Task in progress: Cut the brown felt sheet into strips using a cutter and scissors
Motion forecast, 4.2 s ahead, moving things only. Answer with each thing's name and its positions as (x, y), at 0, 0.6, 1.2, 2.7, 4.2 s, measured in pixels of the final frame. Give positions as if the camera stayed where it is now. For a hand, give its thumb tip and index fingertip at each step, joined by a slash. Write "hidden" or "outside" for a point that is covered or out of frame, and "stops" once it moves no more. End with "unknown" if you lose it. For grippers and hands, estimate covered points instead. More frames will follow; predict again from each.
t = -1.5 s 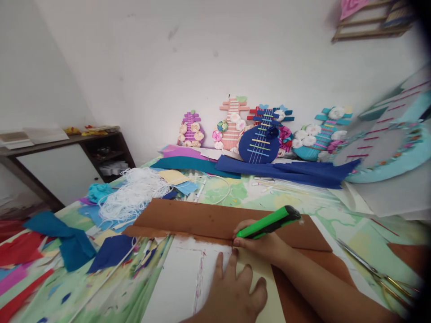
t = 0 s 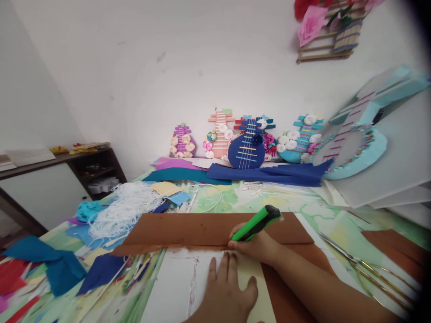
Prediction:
green and black utility cutter: (257, 223) (255, 221) (258, 217) (256, 217) (261, 212)
left hand: (257, 311)/(254, 279) (249, 292)/(253, 280) (261, 318)/(256, 280) outside/(255, 274) (267, 320)/(253, 275)
right hand: (230, 246)/(231, 242) (231, 247)/(232, 242) (234, 242)/(235, 239) (238, 245)/(240, 242) (245, 240)/(246, 240)

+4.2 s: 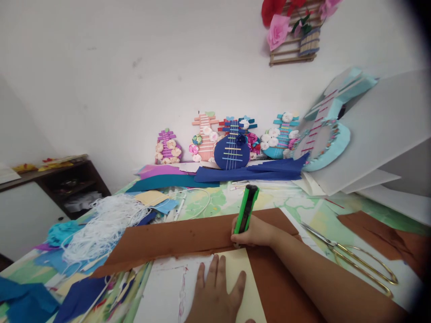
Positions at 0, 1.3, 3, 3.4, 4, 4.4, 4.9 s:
green and black utility cutter: (246, 210) (240, 211) (248, 205) (248, 206) (271, 191) (260, 213) (260, 211)
left hand: (256, 316)/(243, 274) (240, 288)/(243, 277) unknown
right hand: (233, 240)/(234, 240) (233, 241)/(238, 240) (234, 230)/(237, 228) (233, 231)/(236, 228) (232, 222)/(237, 222) (235, 235)/(240, 236) (236, 235)/(241, 236)

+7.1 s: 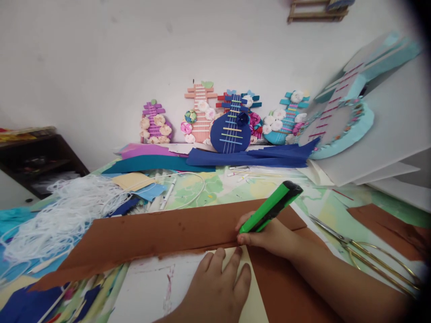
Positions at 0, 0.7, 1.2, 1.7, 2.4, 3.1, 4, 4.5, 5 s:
green and black utility cutter: (270, 209) (269, 212) (265, 214) (265, 212) (266, 210) (265, 210) (267, 200) (269, 197) (272, 196)
pale yellow card template: (238, 285) (238, 284) (238, 283) (238, 282) (237, 282) (235, 279) hidden hidden (242, 277)
right hand: (238, 241)/(237, 234) (237, 243)/(237, 234) (236, 248)/(235, 236) (237, 245)/(236, 236) (240, 242)/(242, 235) (241, 239)/(245, 235) (243, 229)/(246, 229) (244, 224)/(247, 224) (245, 220)/(248, 221)

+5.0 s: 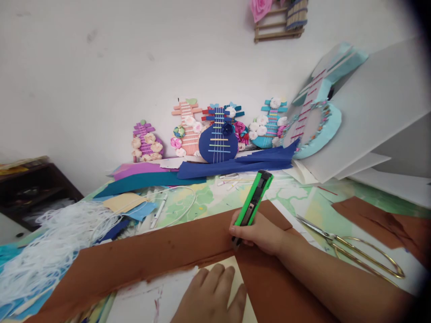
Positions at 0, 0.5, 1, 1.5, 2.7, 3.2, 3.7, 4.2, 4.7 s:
green and black utility cutter: (253, 202) (253, 204) (254, 204) (255, 204) (257, 205) (257, 210) (254, 207) (256, 215) (258, 214)
left hand: (238, 303)/(246, 284) (229, 285)/(240, 268) (233, 291)/(245, 278) (231, 293)/(243, 279) (236, 293)/(240, 277) (237, 295)/(241, 274) (238, 292)/(240, 273) (237, 289)/(241, 271) (236, 288)/(240, 274)
right hand: (229, 229)/(233, 230) (230, 227)/(237, 231) (230, 228)/(237, 232) (230, 229)/(236, 234) (231, 229)/(237, 236) (230, 229)/(235, 239) (229, 230)/(240, 241) (226, 246)/(243, 241) (230, 238)/(233, 235)

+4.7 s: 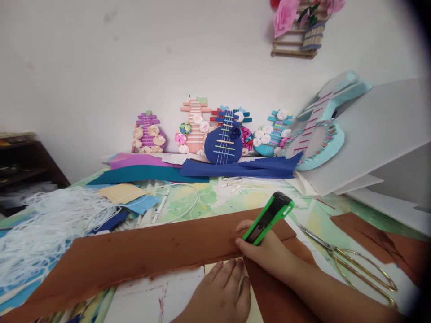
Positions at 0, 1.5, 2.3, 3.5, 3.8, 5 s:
green and black utility cutter: (268, 219) (280, 224) (279, 223) (277, 218) (277, 217) (276, 221)
pale yellow card template: (234, 293) (237, 294) (238, 297) hidden hidden (237, 302)
left hand: (243, 290)/(245, 277) (246, 286)/(248, 287) (245, 290)/(248, 294) unknown
right hand: (239, 240)/(241, 237) (243, 250)/(240, 242) (244, 247)/(243, 241) (245, 241)/(243, 233) (242, 246)/(251, 243) (239, 250)/(253, 244)

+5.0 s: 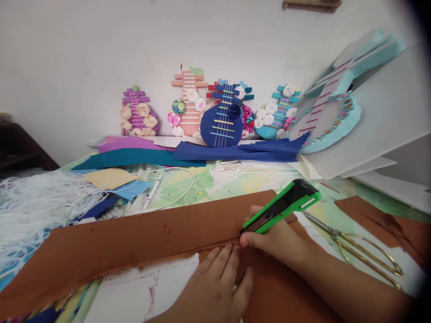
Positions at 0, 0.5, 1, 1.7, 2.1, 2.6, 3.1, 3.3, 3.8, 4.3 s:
green and black utility cutter: (280, 207) (275, 200) (271, 207) (281, 215) (279, 204) (274, 209) (273, 208) (272, 210) (270, 205) (272, 202)
pale yellow card template: (235, 291) (235, 291) (235, 290) (238, 318) stops

